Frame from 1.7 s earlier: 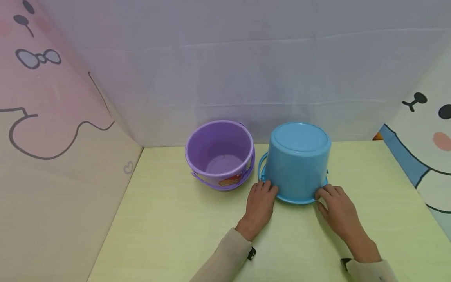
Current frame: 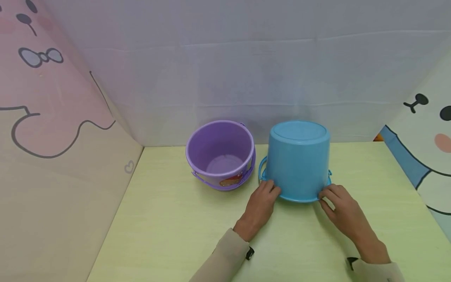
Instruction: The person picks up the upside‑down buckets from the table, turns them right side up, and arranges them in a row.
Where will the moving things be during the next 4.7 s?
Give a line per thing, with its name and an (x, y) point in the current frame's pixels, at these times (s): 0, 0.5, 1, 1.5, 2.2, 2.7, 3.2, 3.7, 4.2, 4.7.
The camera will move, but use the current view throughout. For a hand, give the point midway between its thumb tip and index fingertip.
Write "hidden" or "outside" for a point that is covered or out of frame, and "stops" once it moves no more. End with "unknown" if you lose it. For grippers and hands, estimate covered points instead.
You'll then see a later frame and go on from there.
left hand: (273, 193) (274, 193) (274, 192) (275, 192) (275, 191) (275, 189) (275, 188) (275, 186) (274, 182) (276, 180)
right hand: (320, 202) (321, 201) (322, 197) (325, 196) (329, 192) (330, 190) (331, 189) (331, 186) (331, 183) (331, 180)

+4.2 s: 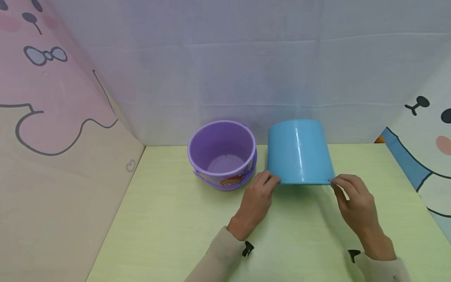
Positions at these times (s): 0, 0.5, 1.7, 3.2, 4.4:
blue plastic bucket: (300, 154) (299, 155) (299, 160) stops

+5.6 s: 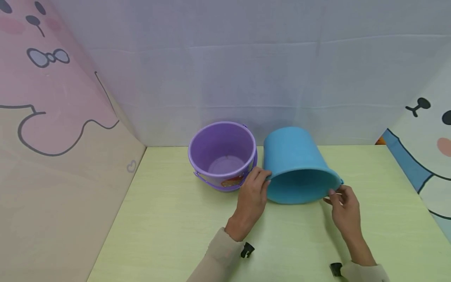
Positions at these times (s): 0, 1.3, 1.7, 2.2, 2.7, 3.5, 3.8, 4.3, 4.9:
right hand: (330, 189) (334, 187) (332, 188) (333, 187) (331, 189) (337, 183) (339, 179) (338, 181) (341, 176)

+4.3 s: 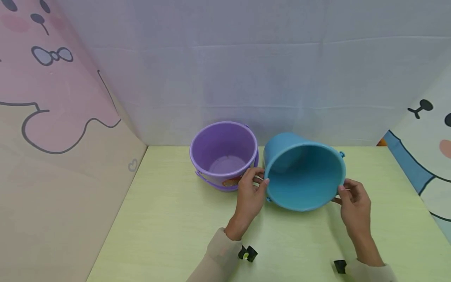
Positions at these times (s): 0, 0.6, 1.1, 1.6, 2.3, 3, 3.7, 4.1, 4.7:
blue plastic bucket: (303, 172) (304, 172) (305, 171) (306, 168) (306, 164) (303, 162) (299, 158) (298, 157) (296, 155)
left hand: (267, 176) (266, 175) (265, 174) (266, 171) (269, 171) (270, 170) (268, 166) (268, 163) (267, 161)
right hand: (340, 182) (342, 177) (343, 177) (342, 177) (340, 174) (338, 170) (332, 165) (332, 161) (330, 157)

